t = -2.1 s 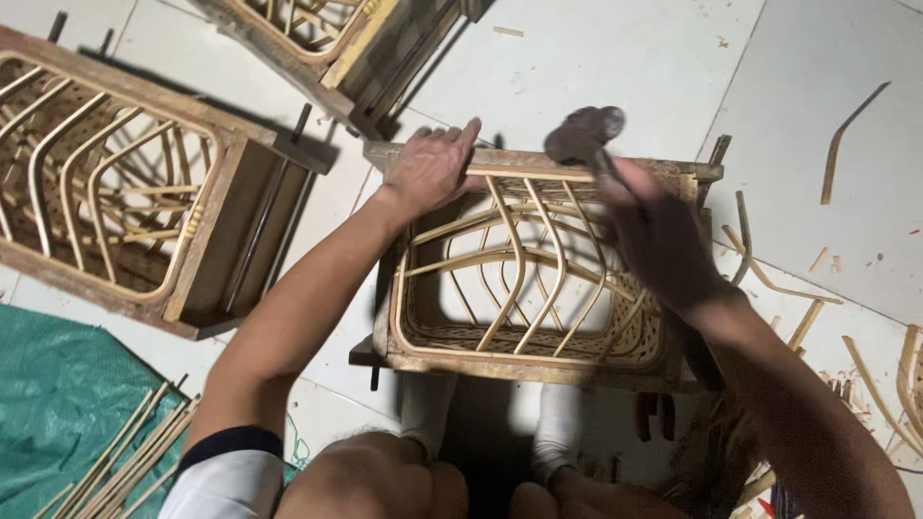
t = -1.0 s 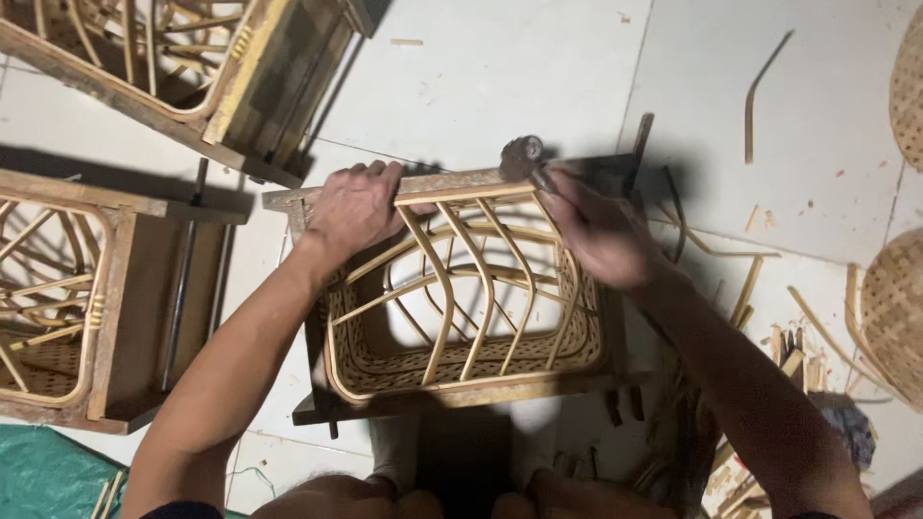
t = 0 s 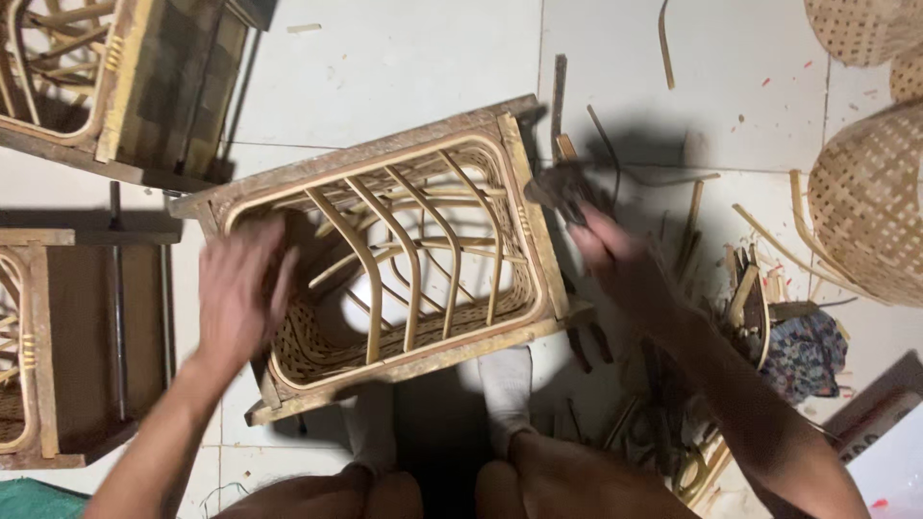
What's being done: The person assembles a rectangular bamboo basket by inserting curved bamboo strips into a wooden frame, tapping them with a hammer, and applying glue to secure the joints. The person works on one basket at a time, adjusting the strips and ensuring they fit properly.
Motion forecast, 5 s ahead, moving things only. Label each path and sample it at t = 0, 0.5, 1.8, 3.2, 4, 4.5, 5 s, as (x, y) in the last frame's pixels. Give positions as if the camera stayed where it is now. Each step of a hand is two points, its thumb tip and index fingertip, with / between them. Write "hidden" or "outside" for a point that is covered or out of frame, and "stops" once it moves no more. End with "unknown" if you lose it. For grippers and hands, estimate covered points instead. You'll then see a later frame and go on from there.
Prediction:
bamboo basket in wooden frame: (387, 259) (365, 258) (388, 248) (391, 211) (375, 190) (373, 225) (375, 223)
hammer: (573, 205) (574, 274) (518, 295) (554, 177) (550, 265) (520, 224) (261, 186)
left hand: (297, 263)/(285, 227) (290, 376)/(353, 367) (329, 369)/(351, 341) (308, 258)/(278, 232) (275, 175)/(251, 141) (298, 300)/(289, 272) (299, 300)/(287, 272)
right hand: (580, 237)/(572, 223) (588, 310)/(588, 280) (518, 329)/(521, 295) (544, 208)/(564, 208) (540, 299)/(539, 290) (518, 257)/(522, 253) (298, 211)/(287, 191)

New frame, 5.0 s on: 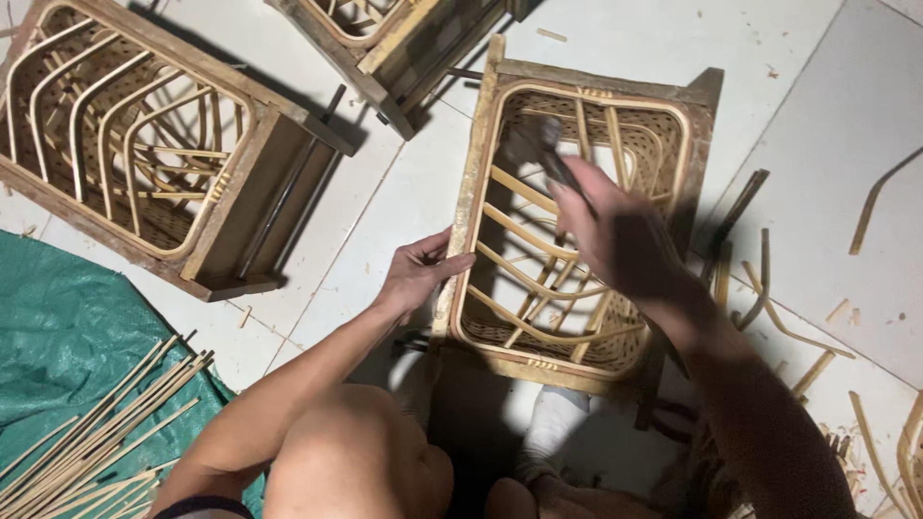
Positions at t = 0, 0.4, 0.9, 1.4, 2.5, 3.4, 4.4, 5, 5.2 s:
bamboo basket in wooden frame: (574, 231) (574, 226) (567, 218) (568, 226) (585, 213) (576, 221) (567, 223) (581, 223) (579, 225)
hammer: (548, 159) (499, 94) (494, 78) (524, 46) (524, 395) (582, 402) (669, 384) (720, 272) (783, 195)
left hand: (468, 261)/(458, 231) (469, 263)/(459, 233) (466, 259)/(459, 230) (468, 257)/(453, 229) (429, 304)/(434, 284) (483, 365)/(518, 346) (476, 361)/(510, 342) (481, 357)/(505, 316) (474, 356)/(493, 314)
right hand: (573, 194)/(559, 172) (512, 115)/(505, 101) (518, 105)/(515, 81) (537, 76)/(530, 66) (546, 429)/(544, 395) (597, 439)/(608, 405) (668, 425)/(683, 389) (727, 303)/(711, 282) (768, 228)/(764, 197)

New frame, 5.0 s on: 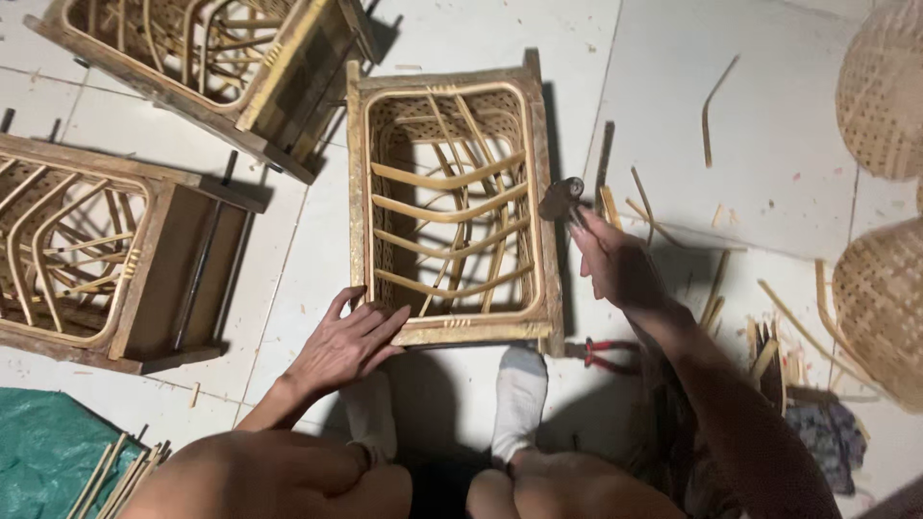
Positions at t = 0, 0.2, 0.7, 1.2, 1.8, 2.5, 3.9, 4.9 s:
bamboo basket in wooden frame: (451, 206) (446, 208) (451, 204) (458, 198) (443, 194) (459, 189) (453, 193) (452, 179)
hammer: (571, 209) (577, 127) (561, 138) hidden hidden hidden hidden hidden
red-handled pliers: (600, 353) (600, 353) (600, 353) (600, 353) (600, 353) (665, 352) (365, 289) (359, 280)
left hand: (398, 350)/(407, 306) (387, 349)/(392, 305) (358, 309)/(353, 289) (370, 310)/(365, 286) (354, 309)/(351, 288) (354, 311)/(350, 295) (368, 318)/(353, 289) (365, 310)/(350, 287)
right hand: (583, 231)/(572, 220) (575, 156)/(568, 134) (571, 159)/(562, 155) (487, 460)/(483, 429) (584, 397)/(585, 352) (654, 392)/(652, 372) (414, 273)/(420, 265) (422, 260)/(428, 244)

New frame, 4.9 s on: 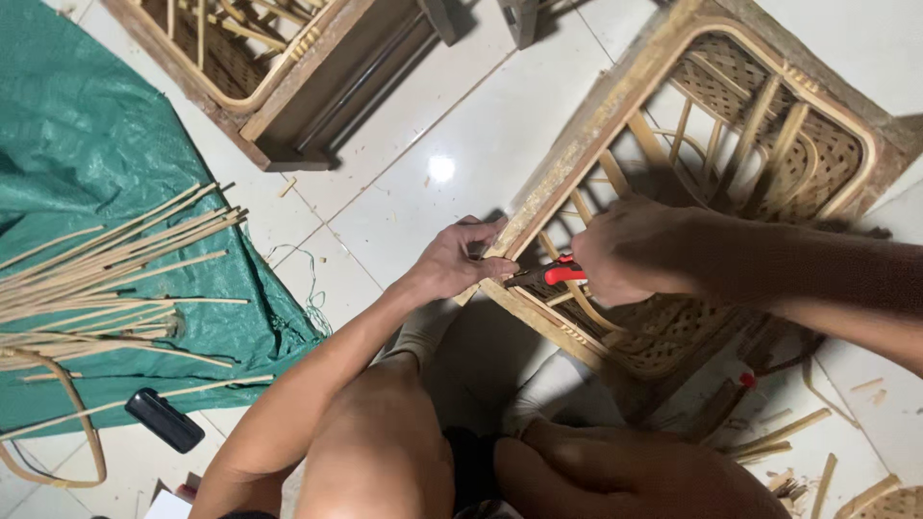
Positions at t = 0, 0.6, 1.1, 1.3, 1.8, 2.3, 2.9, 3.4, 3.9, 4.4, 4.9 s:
bamboo basket in wooden frame: (695, 195) (703, 204) (704, 204) (704, 198) (676, 232) (686, 216) (664, 219) (682, 224) (644, 224) (646, 225) (654, 216)
red-handled pliers: (555, 271) (565, 280) (565, 293) (562, 292) (814, 454) (727, 471) (657, 429) (656, 422) stops
glue bottle with red cap: (738, 375) (738, 375) (738, 375) (738, 375) (738, 375) (738, 375) (738, 375) (764, 399) (849, 314) (838, 158) (796, 95)
left hand: (514, 271)/(504, 225) (514, 277)/(508, 222) (516, 283)/(505, 218) (516, 273)/(506, 217) (512, 319)/(549, 317) (505, 298)/(563, 324) (525, 347)/(521, 305) (509, 170)/(515, 154) (624, 94)/(602, 45) (651, 83)/(628, 24) (648, 84)/(634, 27)
right hand: (617, 279)/(632, 265) (631, 308)/(639, 283) (605, 326)/(629, 314) (607, 318)/(625, 293) (738, 453)/(770, 438) (691, 464)/(750, 454) (678, 410)/(725, 422) (748, 378)/(765, 391) (814, 330)/(839, 316) (810, 177)/(844, 153) (780, 113)/(823, 84)

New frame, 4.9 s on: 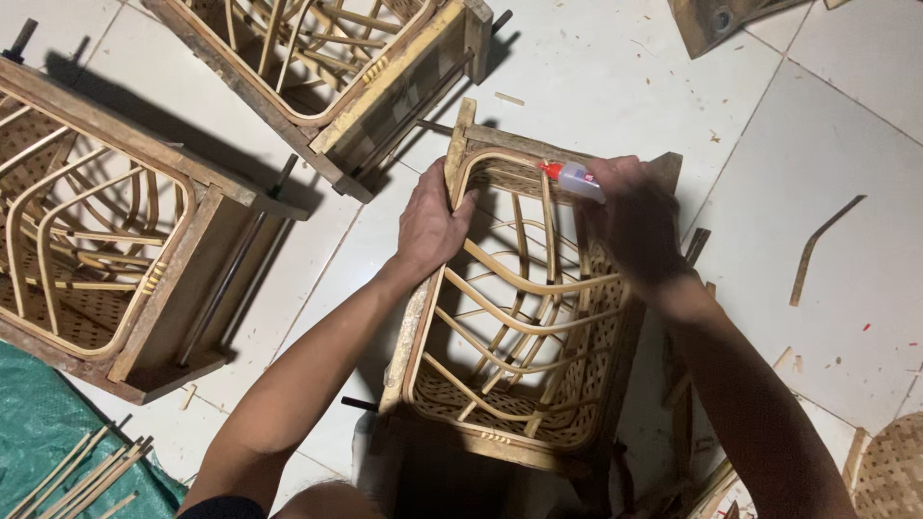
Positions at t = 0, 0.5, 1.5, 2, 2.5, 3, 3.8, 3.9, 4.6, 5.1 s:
glue bottle with red cap: (577, 179) (561, 162) (586, 169) (611, 180) (638, 185) (640, 181) (657, 186) (659, 184) (640, 287) (645, 279)
left hand: (473, 196)/(444, 157) (471, 194)/(447, 155) (469, 194)/(436, 153) (467, 192)/(438, 153) (468, 191)/(433, 154) (467, 193)/(421, 153) (470, 191)/(443, 158) (469, 190)/(444, 158) (475, 189)/(443, 157) (474, 190)/(428, 150)
right hand: (574, 193)/(588, 169) (573, 177)/(576, 150) (591, 186)/(601, 160) (619, 189)/(624, 170) (639, 192)/(649, 177) (638, 190)/(653, 172) (671, 194)/(682, 178) (673, 193)/(681, 177) (649, 293)/(637, 301) (654, 285)/(642, 299)

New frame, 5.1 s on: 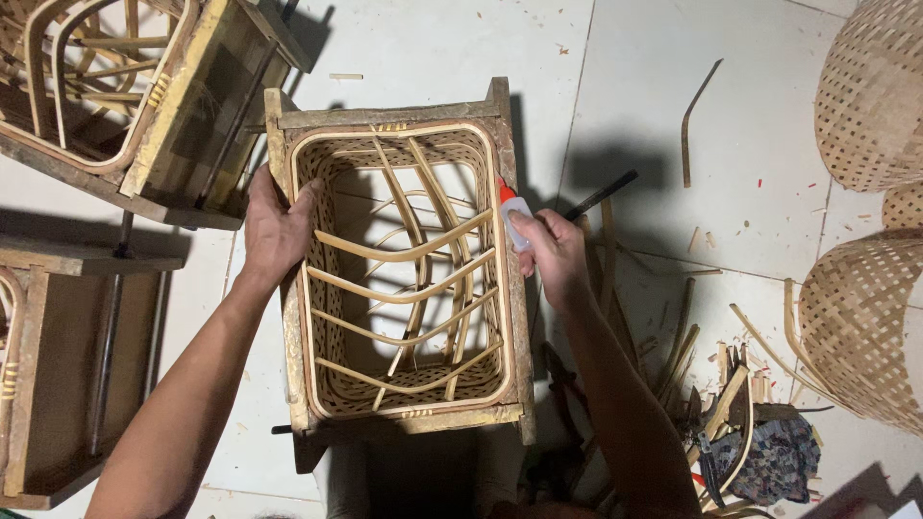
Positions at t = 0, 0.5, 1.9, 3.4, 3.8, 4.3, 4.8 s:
glue bottle with red cap: (515, 218) (516, 257) (521, 366) (552, 441) (544, 428) (549, 416) (525, 434)
left hand: (317, 187)/(259, 163) (314, 184)/(258, 160) (325, 290)/(262, 244) (327, 381)/(277, 332) (334, 433)/(309, 381) stops
right hand: (520, 221)/(519, 238) (521, 258)/(520, 277) (523, 370)/(526, 384) (543, 464)/(556, 438) (557, 450)/(559, 414) (576, 439)/(567, 407) (547, 456)/(537, 423)

